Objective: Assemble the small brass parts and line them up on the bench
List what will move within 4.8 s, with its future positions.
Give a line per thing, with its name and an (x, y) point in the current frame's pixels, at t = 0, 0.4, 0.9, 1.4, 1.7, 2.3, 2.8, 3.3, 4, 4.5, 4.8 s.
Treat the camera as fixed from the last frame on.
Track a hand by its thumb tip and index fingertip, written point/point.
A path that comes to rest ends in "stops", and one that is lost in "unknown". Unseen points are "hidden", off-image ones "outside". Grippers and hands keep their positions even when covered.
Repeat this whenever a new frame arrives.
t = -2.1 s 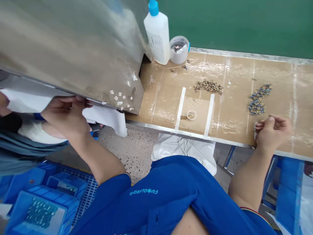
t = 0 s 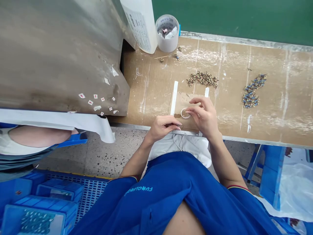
small brass part: hidden hidden hidden hidden hidden hidden (203, 110) (184, 125) stops
thin glue applicator stick: (185, 113) (190, 113) (184, 121) (184, 122) (190, 111) (186, 113) stops
left hand: (182, 127)/(181, 127) (182, 125)/(182, 125) (183, 125)/(182, 125) (183, 125)/(182, 125) (182, 124)/(181, 125) (178, 123)/(178, 123) (179, 124)/(181, 124) (183, 126)/(181, 128) stops
right hand: (187, 110)/(185, 113) (193, 112)/(191, 116) (187, 119)/(185, 123) (187, 119)/(185, 123) (194, 112)/(192, 116) (189, 83)/(191, 87) (201, 106)/(206, 108) (185, 126)/(185, 125) (182, 128)/(184, 129) (181, 127)/(185, 132) (181, 127)/(184, 129)

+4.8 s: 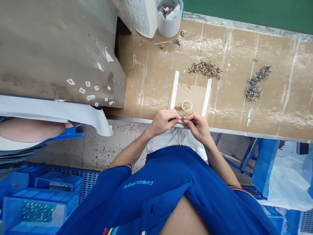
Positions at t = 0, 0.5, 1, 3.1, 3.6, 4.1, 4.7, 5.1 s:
right hand: (182, 120)/(184, 123) (184, 119)/(185, 122) (184, 118)/(186, 124) (262, 101)/(256, 102) (262, 102)/(258, 102) (262, 101)/(259, 103) (222, 111)/(222, 106) (191, 105)/(190, 105)

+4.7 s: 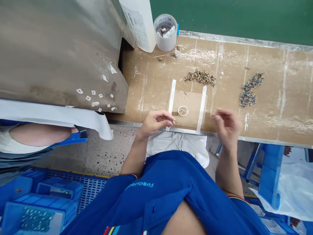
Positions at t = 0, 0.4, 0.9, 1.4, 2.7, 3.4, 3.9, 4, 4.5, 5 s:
small brass part: hidden hidden hidden hidden hidden hidden hidden hidden (213, 94) (201, 111)
small blue insert: (174, 123) (179, 124) stops
thin glue applicator stick: (183, 111) (185, 111) (184, 111) (187, 108) (183, 121) (187, 110) (183, 111) stops
left hand: (176, 124)/(173, 122) (182, 125)/(179, 124) (183, 125)/(180, 125) (182, 124)/(180, 125) (182, 124)/(181, 125) (181, 124)/(180, 125) (181, 124)/(179, 125) (181, 124)/(179, 125) (181, 124)/(179, 125) (181, 124)/(182, 125)
right hand: (215, 115)/(216, 111) (187, 110)/(186, 110) (185, 107)/(182, 111) (190, 106)/(188, 109) (187, 119)/(182, 122) (192, 109)/(188, 112) (217, 89)/(216, 87) (216, 86)/(216, 84) (214, 93)/(215, 94) (204, 112)/(198, 113)

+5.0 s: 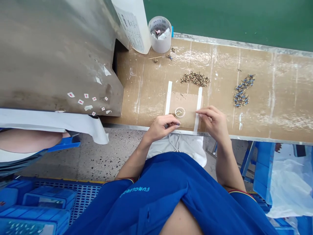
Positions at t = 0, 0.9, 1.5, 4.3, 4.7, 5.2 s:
small brass part: (197, 112) (184, 124) (182, 126) hidden hidden hidden
right hand: (200, 113)/(194, 114) (184, 125)/(184, 123) (182, 127)/(182, 128) (245, 109)/(243, 108) (244, 112)/(242, 110) (242, 111)/(241, 111)

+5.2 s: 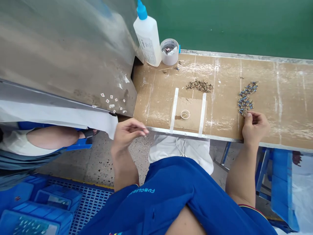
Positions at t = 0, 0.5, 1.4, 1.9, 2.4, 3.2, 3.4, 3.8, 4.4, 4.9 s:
thin glue applicator stick: (185, 114) (185, 114) (184, 114) (184, 114) (187, 120) (185, 121) (184, 121) (187, 120) (187, 115) (185, 115)
left hand: (147, 135)/(143, 130) (180, 123)/(182, 123) (180, 119)/(182, 122) (183, 124)/(183, 125) stops
right hand: (247, 115)/(246, 115) (244, 110)/(243, 111) (183, 113)/(181, 116) (187, 111)/(185, 116) (190, 116)/(188, 120) (187, 120)/(185, 122) (187, 120)/(185, 123) (191, 116)/(189, 120) (190, 112)/(188, 115) (212, 115)/(209, 116)

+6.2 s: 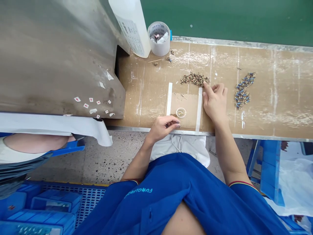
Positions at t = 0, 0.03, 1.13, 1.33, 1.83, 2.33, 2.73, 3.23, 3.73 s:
small brass part: hidden hidden (206, 109) (207, 110) (186, 122) (181, 123) stops
right hand: (203, 92)/(203, 83) (204, 93)/(203, 84) (208, 111)/(207, 109) (207, 111)/(206, 111) (184, 123)/(185, 123) (181, 125)/(181, 125) (179, 127)/(183, 130) (180, 126)/(183, 129) (182, 126)/(183, 128)

